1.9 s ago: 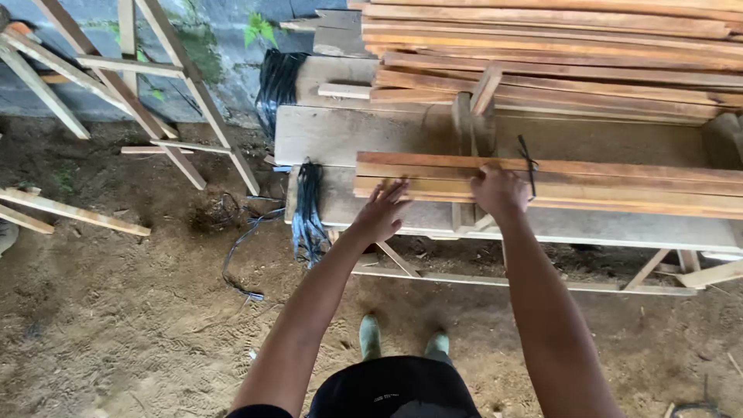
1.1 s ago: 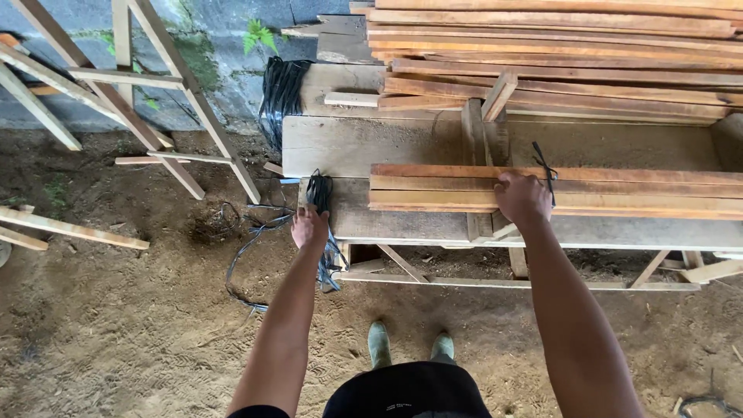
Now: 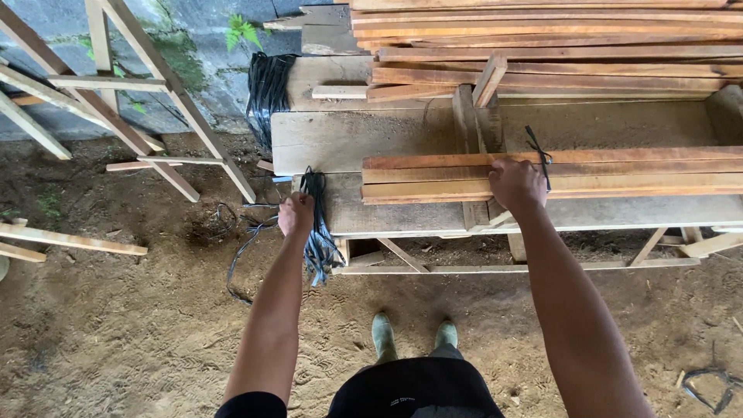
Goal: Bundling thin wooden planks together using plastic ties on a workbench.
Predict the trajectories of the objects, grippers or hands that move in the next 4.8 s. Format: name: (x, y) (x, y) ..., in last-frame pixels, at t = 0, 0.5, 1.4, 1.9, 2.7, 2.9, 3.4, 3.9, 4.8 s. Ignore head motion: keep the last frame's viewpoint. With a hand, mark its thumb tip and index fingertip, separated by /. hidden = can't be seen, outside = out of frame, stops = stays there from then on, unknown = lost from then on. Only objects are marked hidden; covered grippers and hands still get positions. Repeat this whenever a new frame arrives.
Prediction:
black plastic tie strip: hidden hidden hidden (314, 165) (476, 186) (510, 227) (532, 223) (582, 186) outside
left hand: (309, 198)/(307, 201) (309, 196)/(304, 202) (312, 190)/(311, 193) (314, 167)/(319, 167) (448, 230)/(448, 236) (501, 227)/(503, 210) (486, 193)/(497, 202) (490, 149)/(502, 157) outside
right hand: (495, 176)/(494, 169) (489, 178)/(490, 168) (489, 178)/(491, 168) (488, 175)/(490, 166) (477, 198)/(463, 207) (507, 223)/(498, 239) (575, 238)/(573, 259) (679, 216)/(666, 222) outside

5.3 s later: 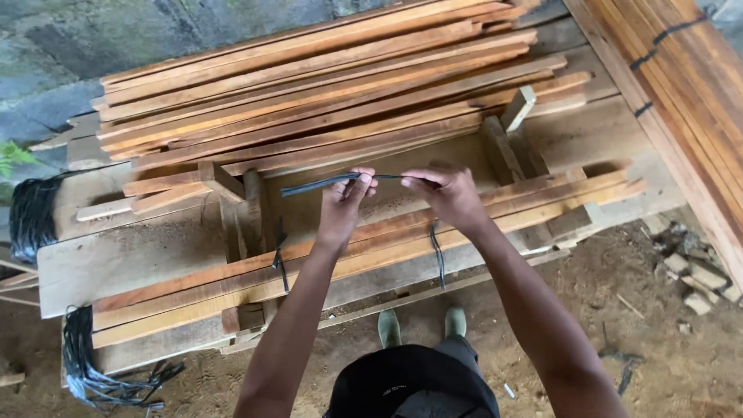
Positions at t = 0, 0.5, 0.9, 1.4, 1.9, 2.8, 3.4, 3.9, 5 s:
black plastic tie strip: (401, 178) (410, 172) (450, 172) (504, 166) (543, 189) (506, 213) (508, 216) (496, 225) (491, 203)
left hand: (365, 179)/(370, 173) (382, 172)/(385, 167) (408, 177)/(411, 172) (441, 175)/(441, 169) (457, 224)/(434, 202) (436, 246)/(449, 226) (437, 260)/(432, 248) (459, 247)/(459, 242) (479, 276)/(474, 274)
right hand: (405, 183)/(403, 179) (412, 186)/(410, 176) (455, 180)/(450, 174) (509, 170)/(506, 164) (519, 157)/(514, 153) (500, 179)/(486, 171) (496, 181)/(488, 185) (487, 182)/(488, 194) (502, 237)/(490, 237)

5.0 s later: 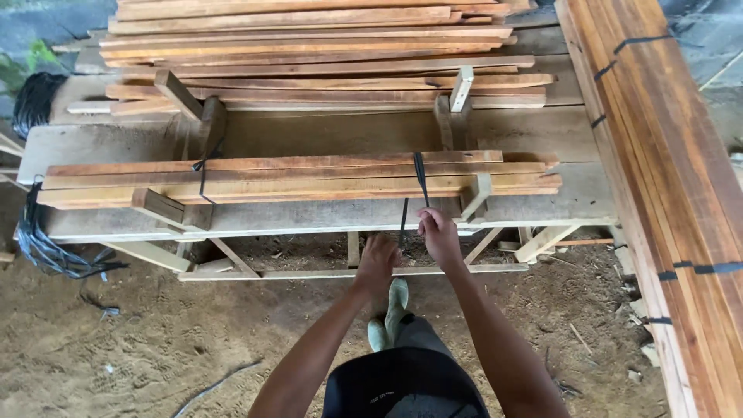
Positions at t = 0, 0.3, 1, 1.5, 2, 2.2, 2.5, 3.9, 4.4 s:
black plastic tie strip: (421, 183) (416, 191) (447, 151) (432, 147) (436, 152) (438, 153) (438, 145) (435, 135) (438, 138)
left hand: (400, 252)/(397, 250) (403, 262)/(400, 265) (429, 202)/(439, 198) (434, 131)/(427, 128) (438, 129)/(426, 127) (439, 131)/(428, 128) (441, 124)/(435, 127) (439, 128)/(436, 126) (444, 139)/(438, 132)
right hand: (425, 215)/(415, 215) (417, 218)/(410, 218) (450, 132)/(436, 125) (448, 120)/(444, 118) (446, 125)/(444, 124) (445, 129)/(445, 125) (446, 133)/(444, 121) (447, 130)/(444, 126) (453, 117)/(451, 117)

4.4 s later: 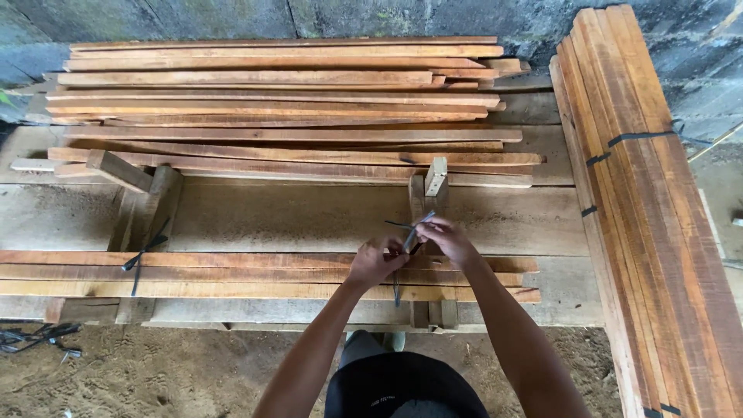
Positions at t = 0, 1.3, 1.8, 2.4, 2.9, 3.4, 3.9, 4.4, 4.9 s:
left hand: (406, 258)/(400, 247) (392, 239)/(389, 252) (390, 237)/(393, 241) (387, 231)/(388, 234) (403, 239)/(398, 243) (407, 243)/(400, 249) (403, 239)/(397, 249) (408, 243)/(403, 242) (409, 245)/(400, 250)
right hand: (417, 227)/(415, 226) (409, 242)/(405, 239) (413, 243)/(406, 237) (422, 216)/(422, 218) (416, 235)/(413, 225) (417, 228)/(419, 229) (418, 220)/(417, 222) (414, 235)/(417, 232) (410, 229)/(415, 234)

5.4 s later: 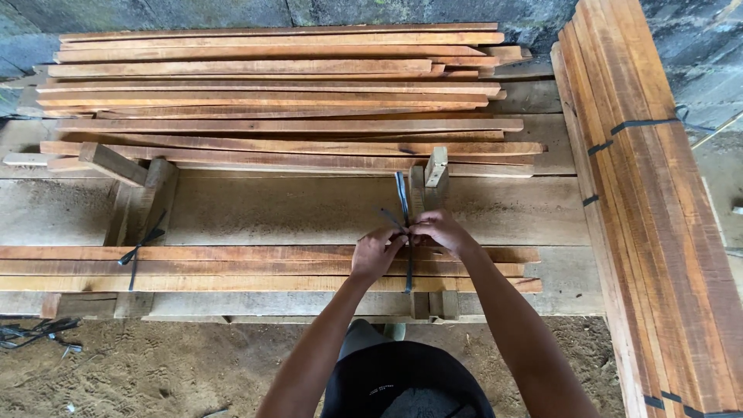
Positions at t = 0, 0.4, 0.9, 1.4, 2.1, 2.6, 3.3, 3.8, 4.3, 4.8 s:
black plastic tie strip: (409, 242) (409, 241) (409, 242) (403, 241) (404, 258) (405, 255) (401, 255) (413, 261) (417, 268) (399, 269)
left hand: (406, 235)/(400, 233) (403, 234)/(397, 236) (406, 238)/(400, 244) (400, 238)/(396, 244) (398, 275)/(403, 275) (399, 268)/(404, 267) (395, 243)/(403, 266) (416, 270)/(408, 284) (421, 275)/(415, 282) (388, 258)/(393, 271)
right hand: (412, 232)/(413, 228) (409, 234)/(412, 230) (408, 228)/(413, 226) (406, 226)/(408, 230) (403, 235)/(411, 231) (401, 232)/(405, 229) (404, 208)/(414, 217) (397, 204)/(395, 214) (384, 213)/(388, 228) (387, 213)/(391, 226)

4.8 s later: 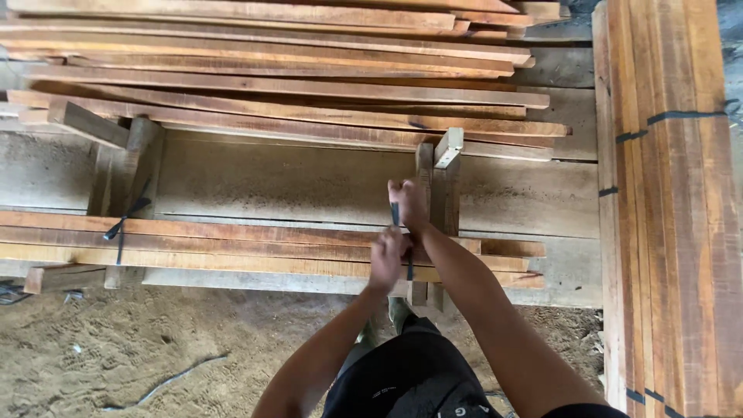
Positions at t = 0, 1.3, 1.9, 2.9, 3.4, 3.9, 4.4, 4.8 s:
black plastic tie strip: (405, 242) (410, 239) (421, 247) (412, 237) (409, 244) (411, 249) (420, 239) (407, 242)
left hand: (394, 230)/(398, 243) (405, 238)/(410, 260) (423, 255)/(415, 270) (413, 243)/(411, 262) (403, 244)/(406, 268) (406, 250)/(414, 269) (419, 239)/(418, 260) (403, 246)/(410, 265)
right hand: (395, 184)/(398, 198) (388, 193)/(394, 207) (396, 185)/(399, 199) (389, 181)/(396, 193) (383, 195)/(392, 207) (382, 203)/(391, 214) (389, 185)/(396, 197) (380, 195)/(389, 208)

